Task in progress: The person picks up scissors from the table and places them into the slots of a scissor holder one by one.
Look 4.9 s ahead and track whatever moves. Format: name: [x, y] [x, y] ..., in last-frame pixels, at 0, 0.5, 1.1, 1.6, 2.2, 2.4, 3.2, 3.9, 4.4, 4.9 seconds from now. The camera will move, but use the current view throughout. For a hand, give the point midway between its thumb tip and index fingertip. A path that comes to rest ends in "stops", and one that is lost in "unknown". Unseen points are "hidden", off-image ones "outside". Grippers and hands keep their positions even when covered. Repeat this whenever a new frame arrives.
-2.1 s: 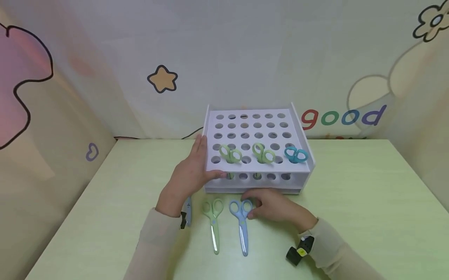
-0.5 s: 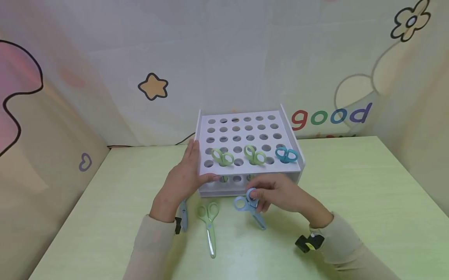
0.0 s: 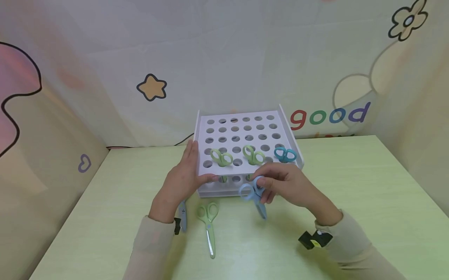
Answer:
light blue scissors: [257, 198] [263, 185] [277, 168] [290, 154] [308, 141] [311, 137] [300, 132] [292, 135] [283, 141] [281, 143]
right hand: [256, 180] [268, 170] [286, 157] [305, 143] [327, 133] [331, 130] [314, 126] [301, 129] [290, 137] [290, 138]

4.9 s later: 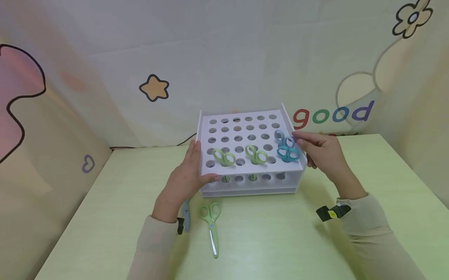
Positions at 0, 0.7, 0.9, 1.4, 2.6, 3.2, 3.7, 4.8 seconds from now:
left hand: [213, 157] [213, 157] [212, 157] [213, 157] [206, 157] [185, 173] [184, 187] [186, 196]
right hand: [293, 138] [289, 150] [287, 151] stops

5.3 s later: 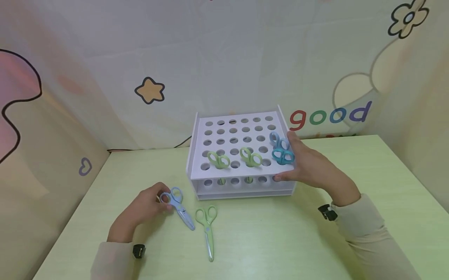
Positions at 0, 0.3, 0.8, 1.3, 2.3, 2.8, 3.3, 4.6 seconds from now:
light blue scissors: [177, 206] [175, 205] [173, 198] [169, 188] [184, 151] [199, 134] [228, 122] [249, 143]
left hand: [177, 196] [175, 192] [172, 181] [165, 172] [176, 141] [190, 124] [219, 112] [243, 134]

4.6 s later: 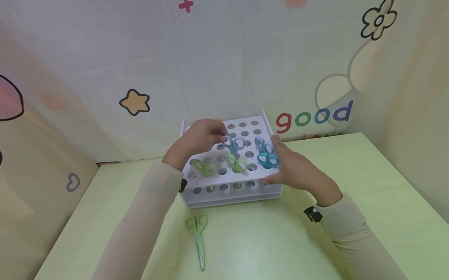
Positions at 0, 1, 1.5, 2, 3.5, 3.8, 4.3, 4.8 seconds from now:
light green scissors: [198, 237] [198, 237] [198, 237] [198, 237] [199, 236] [203, 229] [201, 224] [200, 219]
left hand: [229, 139] [223, 137] [195, 150] [185, 182] [196, 221] [199, 219] [197, 214] [196, 207]

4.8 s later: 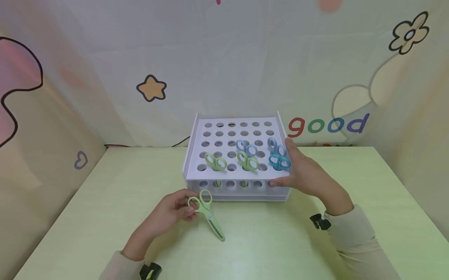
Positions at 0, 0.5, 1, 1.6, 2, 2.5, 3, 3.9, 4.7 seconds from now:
light green scissors: [206, 212] [204, 209] [195, 217] [186, 203] [182, 182] [182, 158] [187, 141] [212, 135] [218, 149]
left hand: [202, 200] [197, 193] [194, 196] [184, 185] [179, 167] [178, 144] [182, 129] [206, 125] [215, 143]

